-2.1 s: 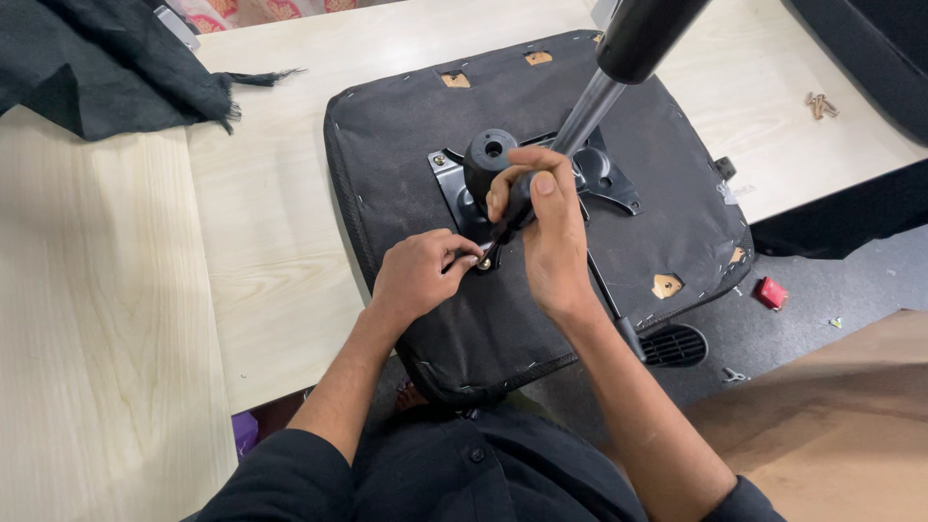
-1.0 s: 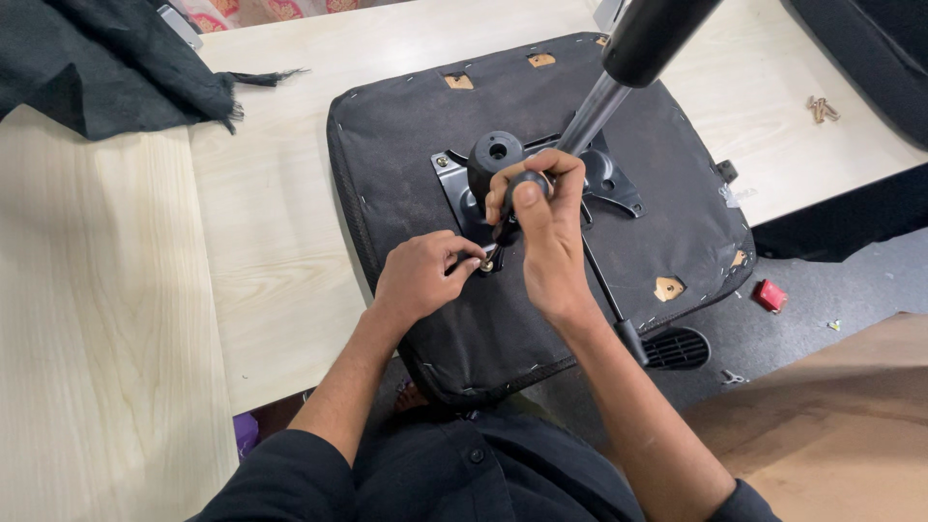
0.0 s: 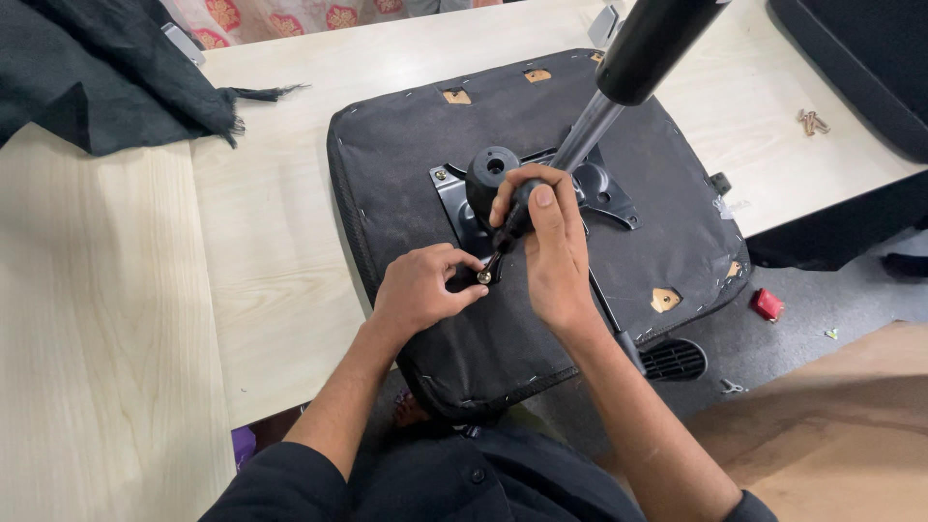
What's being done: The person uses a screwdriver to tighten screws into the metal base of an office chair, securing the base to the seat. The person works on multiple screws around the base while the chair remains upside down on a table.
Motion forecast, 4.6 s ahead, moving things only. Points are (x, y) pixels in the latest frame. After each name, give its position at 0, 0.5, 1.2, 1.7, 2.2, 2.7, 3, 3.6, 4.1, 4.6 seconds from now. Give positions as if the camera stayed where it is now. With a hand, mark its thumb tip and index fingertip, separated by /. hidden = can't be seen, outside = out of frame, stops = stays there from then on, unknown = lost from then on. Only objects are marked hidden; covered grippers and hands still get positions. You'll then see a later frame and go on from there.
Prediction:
black-handled screwdriver: (513, 225) (506, 223) (510, 227) (500, 226) (501, 227) (509, 231) (508, 230) (501, 231) (496, 228) (490, 233)
right hand: (543, 187)/(509, 179) (529, 184)/(509, 173) (539, 188)/(511, 180) (526, 196)/(494, 197) (527, 195)/(512, 188) (536, 188)/(531, 178) (549, 190)/(513, 186) (537, 196)/(496, 192) (530, 187)/(490, 184) (521, 191)/(480, 193)

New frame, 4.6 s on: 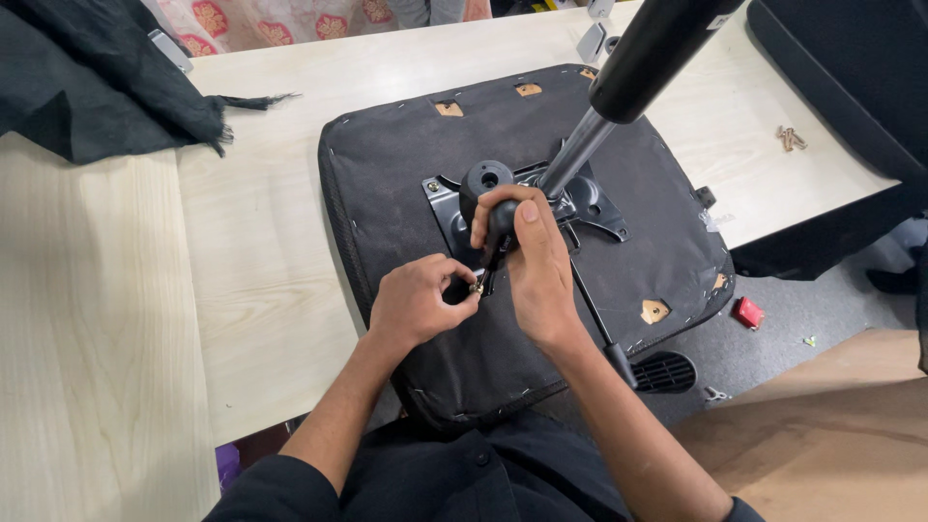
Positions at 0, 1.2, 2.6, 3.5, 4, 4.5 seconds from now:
right hand: (528, 201)/(486, 202) (534, 198)/(518, 190) (510, 205)/(507, 194) (539, 190)/(501, 193) (542, 189)/(501, 197) (534, 193)/(495, 200)

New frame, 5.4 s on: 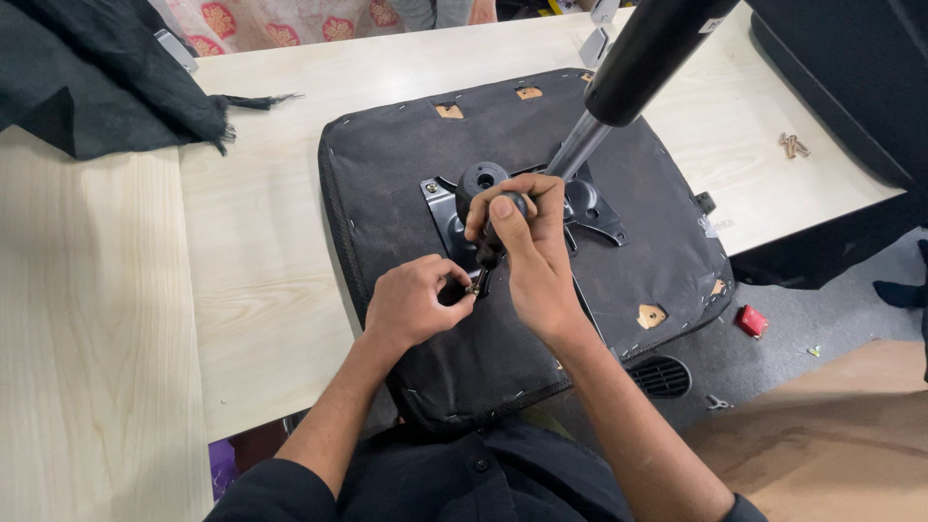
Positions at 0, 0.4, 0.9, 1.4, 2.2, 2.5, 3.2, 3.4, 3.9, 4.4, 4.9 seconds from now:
right hand: (505, 201)/(501, 190) (523, 192)/(484, 197) (535, 199)/(524, 194) (515, 206)/(511, 196) (525, 198)/(481, 204) (507, 202)/(487, 198) (533, 199)/(488, 206) (504, 208)/(504, 199) (528, 192)/(492, 192) (534, 191)/(499, 186) (513, 203)/(485, 198)

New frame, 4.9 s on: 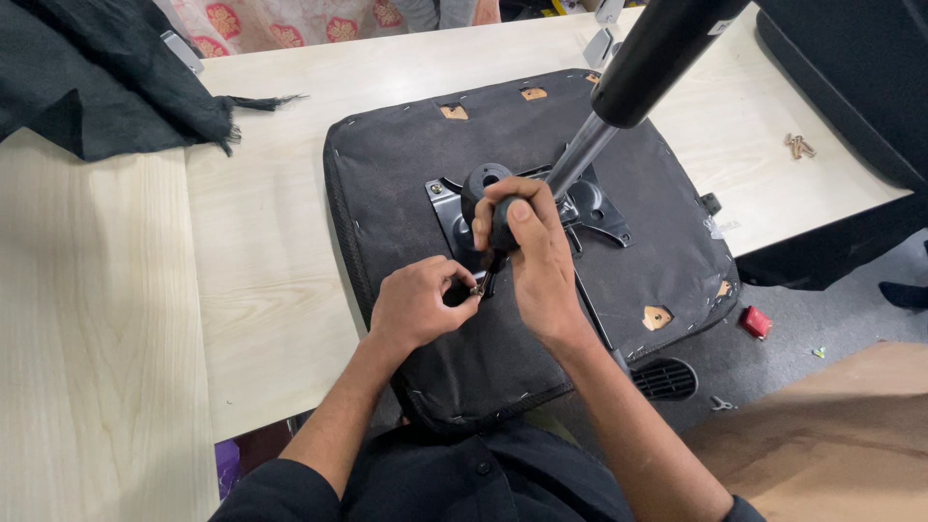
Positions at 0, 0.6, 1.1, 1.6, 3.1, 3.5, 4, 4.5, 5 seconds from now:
black-handled screwdriver: (499, 244) (499, 242) (502, 243) (503, 238) (493, 256) (493, 276) (497, 281) (578, 283) (747, 323)
brass screw: (477, 290) (477, 290) (477, 290) (477, 290) (477, 292) (485, 286) (496, 278) (506, 271) (652, 289)
left hand: (476, 301)/(468, 288) (476, 301)/(467, 290) (475, 300)/(467, 288) (475, 301)/(467, 288) (485, 307)/(464, 285) (477, 301)/(464, 285) (484, 268)/(483, 259) (501, 253)/(515, 254) (658, 266)/(670, 265)
right hand: (517, 202)/(489, 198) (505, 203)/(506, 194) (512, 200)/(516, 189) (542, 185)/(496, 192) (468, 257)/(467, 234) (481, 284)/(473, 259) (486, 292)/(489, 272) (545, 279)/(537, 265) (745, 263)/(736, 260)

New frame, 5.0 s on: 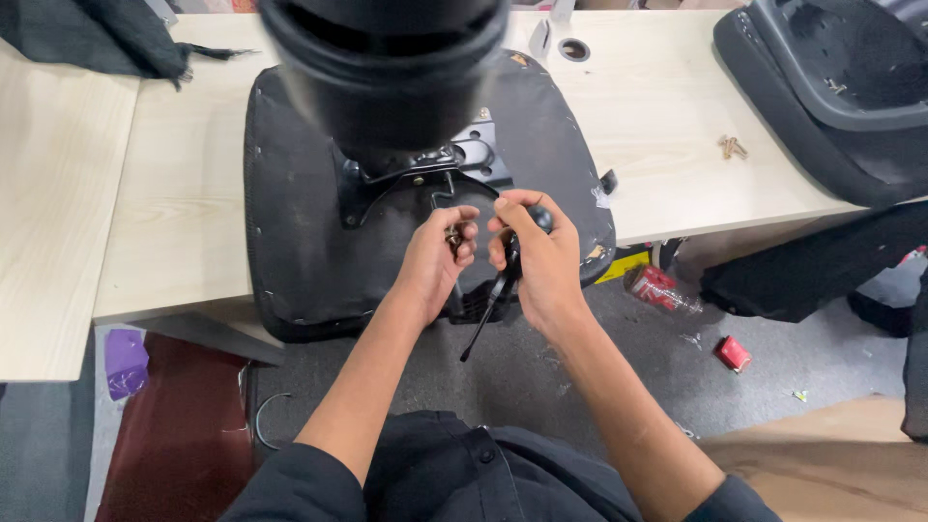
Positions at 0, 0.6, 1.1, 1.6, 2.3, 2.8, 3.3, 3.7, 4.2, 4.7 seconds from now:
black-handled screwdriver: (510, 264) (679, 248) (746, 184) (744, 162) (715, 148) (698, 144) (693, 123) (644, 152) (540, 167) (419, 133)
black office chair seat with metal base: (428, 181) (428, 181) (428, 181) (428, 181) (428, 181) (428, 181) (428, 181) (428, 181) (428, 181) (357, 186)
brass screw: (454, 236) (619, 217) (702, 177) (693, 159) (681, 137) (689, 141) hidden hidden hidden hidden
left hand: (455, 212)/(475, 214) (618, 186)/(626, 196) (697, 154)/(709, 167) (703, 163)/(707, 167) (686, 141)/(683, 128) (686, 149)/(692, 130) (685, 141)/(673, 126) (614, 167)/(599, 153) (536, 218)/(496, 241) (572, 190)/(483, 210)
right hand: (503, 201)/(503, 200) (647, 227)/(642, 211) (727, 180)/(724, 158) (733, 160)/(723, 150) (709, 157)/(707, 129) (696, 153)/(690, 128) (690, 128)/(682, 121) (639, 161)/(627, 155) (537, 180)/(526, 166) (427, 148)/(390, 108)

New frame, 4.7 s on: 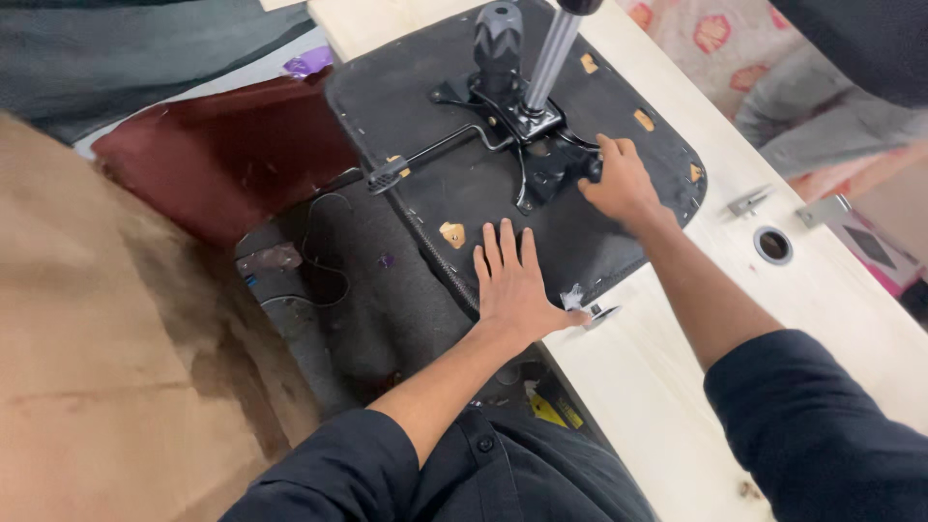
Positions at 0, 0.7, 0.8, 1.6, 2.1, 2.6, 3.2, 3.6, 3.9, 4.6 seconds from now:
black-handled screwdriver: (594, 171) (647, 197) (639, 200) (562, 212) (540, 230) (546, 116) (538, 100) (544, 94) (537, 98) (533, 95)
black office chair seat with metal base: (522, 145) (555, 144) (552, 143) (523, 130) (501, 121) (518, 97) stops
brass screw: (600, 184) (600, 184) (600, 184) (600, 184) (600, 184) (600, 184) (521, 183) stops
left hand: (586, 321)/(520, 226) (486, 308)/(512, 207) (452, 295)/(495, 197) (365, 168)/(430, 125) (427, 158)/(450, 125) (501, 155)/(517, 154) (512, 171)/(527, 171) (515, 167)/(529, 167) stops
right hand: (582, 183)/(602, 135) (583, 188)/(612, 153) (575, 188)/(605, 156) (529, 192)/(562, 181) (515, 175)/(518, 181) (592, 40)/(592, 74) (603, 39)/(571, 88) (616, 40)/(589, 72) (595, 53)/(568, 86) (581, 56)/(550, 89)

